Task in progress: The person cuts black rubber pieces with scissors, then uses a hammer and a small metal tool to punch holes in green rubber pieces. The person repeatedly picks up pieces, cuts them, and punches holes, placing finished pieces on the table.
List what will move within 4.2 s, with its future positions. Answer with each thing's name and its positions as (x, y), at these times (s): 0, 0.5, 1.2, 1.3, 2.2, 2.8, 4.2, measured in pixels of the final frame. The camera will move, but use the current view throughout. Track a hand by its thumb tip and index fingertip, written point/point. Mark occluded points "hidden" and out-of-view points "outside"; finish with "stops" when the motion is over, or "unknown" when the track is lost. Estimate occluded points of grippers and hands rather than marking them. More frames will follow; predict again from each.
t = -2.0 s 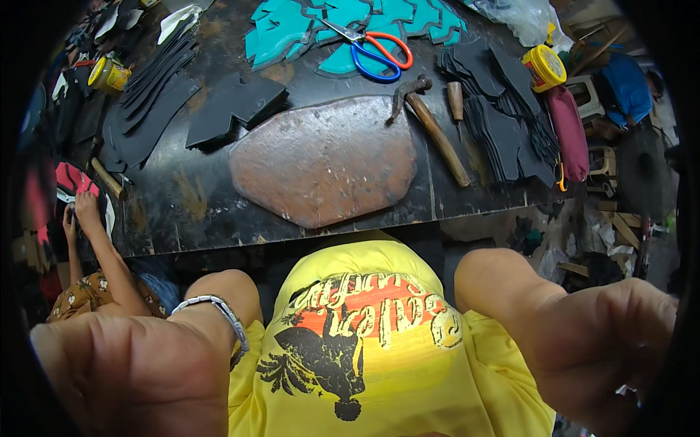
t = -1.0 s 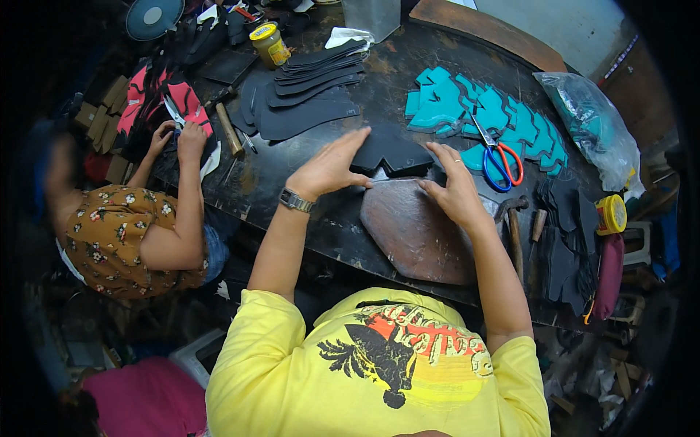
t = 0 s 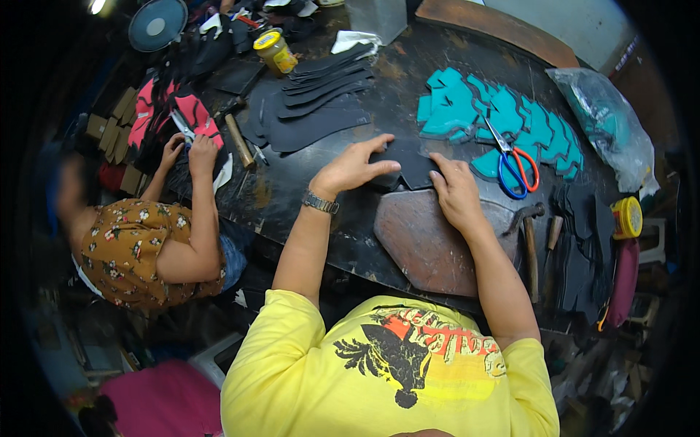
stack of black rubber pieces: (407, 162) (406, 163) (412, 158) (411, 158) (393, 152) (392, 146) (382, 149)
scissors with red and blue handles: (511, 157) (511, 157) (511, 157) (511, 157) (511, 157) (511, 157) (530, 141)
left hand: (398, 174)/(390, 136) (397, 176)/(383, 150) (401, 175)/(401, 144) (398, 175)/(397, 146) (369, 152)/(352, 137) (371, 142)/(357, 126) (474, 169)/(475, 154)
right hand: (433, 175)/(433, 154) (427, 181)/(431, 151) (430, 181)/(432, 147) (430, 181)/(433, 146) (428, 174)/(432, 151) (423, 177)/(425, 158) (526, 172)/(535, 141)

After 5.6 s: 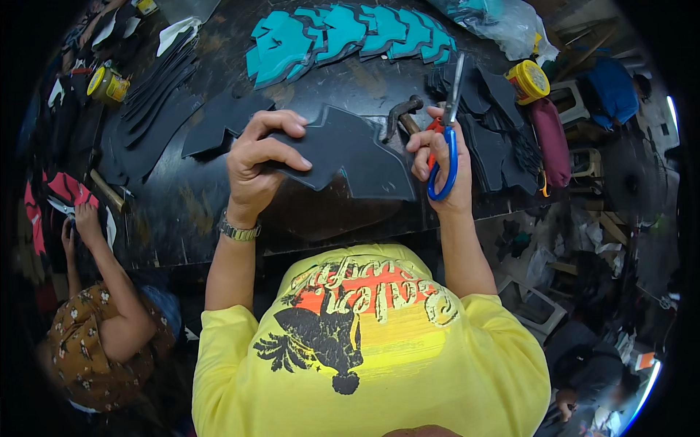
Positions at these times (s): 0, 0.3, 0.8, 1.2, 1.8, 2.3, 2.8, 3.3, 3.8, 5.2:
scissors with red and blue handles: (446, 131) (416, 136) (422, 132) (416, 135) (406, 171) (395, 213) (388, 216) (390, 220) (391, 221) (383, 227)
green and black rubber piece: (341, 151) (348, 165) (341, 151) (313, 146) (311, 141) (310, 135) (312, 138) (313, 140) (313, 139) (307, 145)
left hand: (302, 170)/(311, 161) (320, 153)/(323, 129) (358, 185)/(362, 165) (330, 181)/(329, 162) (326, 167)/(329, 155) (323, 157)/(329, 147) (324, 160)/(336, 154) (325, 163)/(336, 158) (326, 164)/(336, 157) (321, 172)/(328, 166)
right hand: (431, 131)/(430, 111) (381, 164)/(394, 117) (378, 154)/(399, 111) (407, 150)/(417, 104) (410, 185)/(421, 172) (391, 241)/(389, 228) (384, 233)/(383, 233) (381, 245)/(383, 235) (379, 249)/(381, 233) (378, 258)/(379, 243)

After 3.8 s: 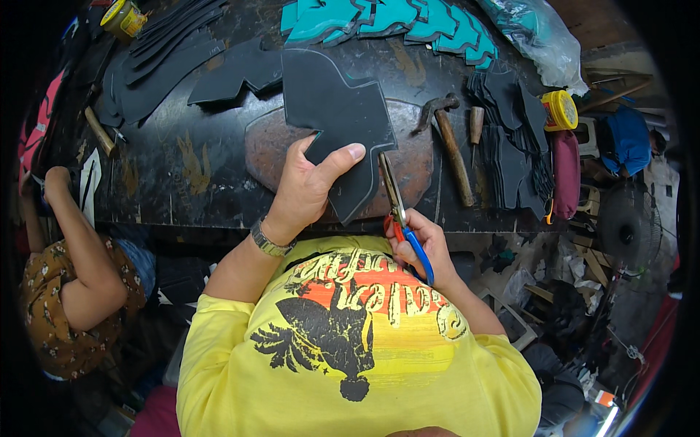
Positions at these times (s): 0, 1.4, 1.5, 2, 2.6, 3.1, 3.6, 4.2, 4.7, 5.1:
scissors with red and blue handles: (401, 222) (392, 226) (392, 226) (392, 223) (391, 222) (392, 223) (465, 163) (481, 146) (410, 218) (406, 216)
green and black rubber piece: (340, 117) (333, 122) (333, 123) (331, 117) (328, 117) (325, 116) (363, 140) (382, 136) (335, 113) (340, 116)
left hand: (352, 148)/(362, 143) (345, 156)/(352, 151) (345, 156)/(352, 151) (340, 149)/(347, 145) (337, 145)/(345, 142) (334, 144)/(343, 140) (356, 190)/(358, 181) (371, 174)/(381, 154) (334, 139)/(335, 117) (342, 141)/(358, 131)
right hand: (385, 248)/(389, 231) (381, 258)/(385, 242) (382, 257)/(384, 242) (383, 253)/(386, 239) (384, 249)/(384, 237) (387, 247)/(382, 238) (447, 198)/(433, 162) (426, 157)/(440, 136) (405, 244)/(400, 228) (399, 236)/(397, 229)

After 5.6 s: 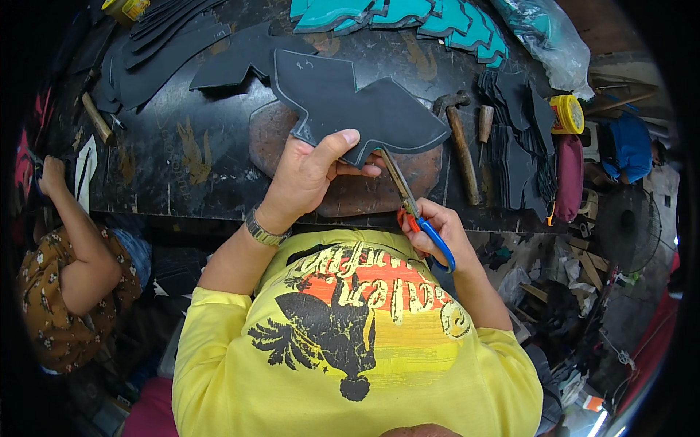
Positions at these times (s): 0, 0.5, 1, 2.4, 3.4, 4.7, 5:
scissors with red and blue handles: (413, 213) (412, 211) (412, 211) (410, 214) (406, 213) (406, 213) (414, 199)
green and black rubber piece: (353, 109) (353, 109) (353, 109) (355, 111) (350, 111) (327, 108) (264, 92)
left hand: (351, 132)/(368, 123) (348, 127)/(371, 126) (353, 130)/(368, 125) (351, 132)/(370, 132) (347, 132)/(364, 134) (325, 130)/(335, 130) (270, 117)/(272, 115)

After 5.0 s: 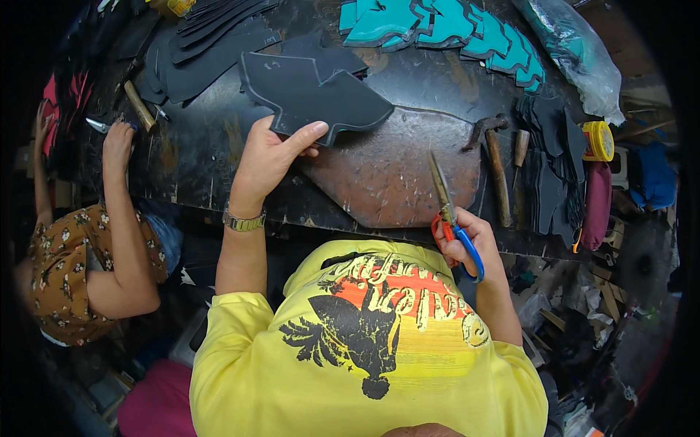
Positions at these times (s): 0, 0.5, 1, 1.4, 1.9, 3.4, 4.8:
scissors with red and blue handles: (450, 216) (437, 224) (438, 218) (438, 219) (497, 59) (523, 126) (452, 231)
green and black rubber piece: (314, 101) (413, 59) (441, 87) stops
green and black rubber piece: (380, 19) (380, 19) (380, 19) (393, 9) (392, 13) (446, 149) (406, 136)
left hand: (320, 126)/(321, 124) (410, 91)/(387, 99) (409, 30)/(378, 15) (388, 32)/(376, 6) (398, 1)/(392, 7) (335, 118)/(411, 117) (419, 163)/(423, 156)
right hand: (435, 249)/(440, 233) (422, 256)/(431, 236) (423, 254)/(433, 229) (424, 250)/(434, 227) (493, 53)/(471, 69) (470, 141)/(496, 123) (437, 256)/(443, 249)

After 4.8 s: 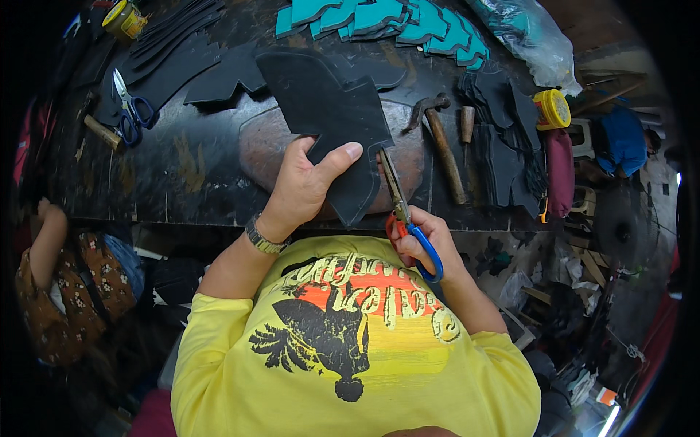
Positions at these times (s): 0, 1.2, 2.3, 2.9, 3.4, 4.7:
scissors with red and blue handles: (402, 214) (398, 217) (394, 219) (393, 224) (393, 226) (456, 196)
green and black rubber piece: (334, 122) (333, 120) (328, 119) (330, 121) (326, 122) (359, 134)
left hand: (354, 148)/(360, 143) (351, 148)/(356, 139) (348, 150)/(352, 138) (345, 151)/(348, 144) (341, 151)/(346, 146) (351, 183)/(353, 169)
right hand: (390, 242)/(397, 235) (384, 246)/(391, 237) (376, 248)/(390, 239) (379, 250)/(391, 241) (380, 255)/(389, 241) (423, 237)/(425, 197)

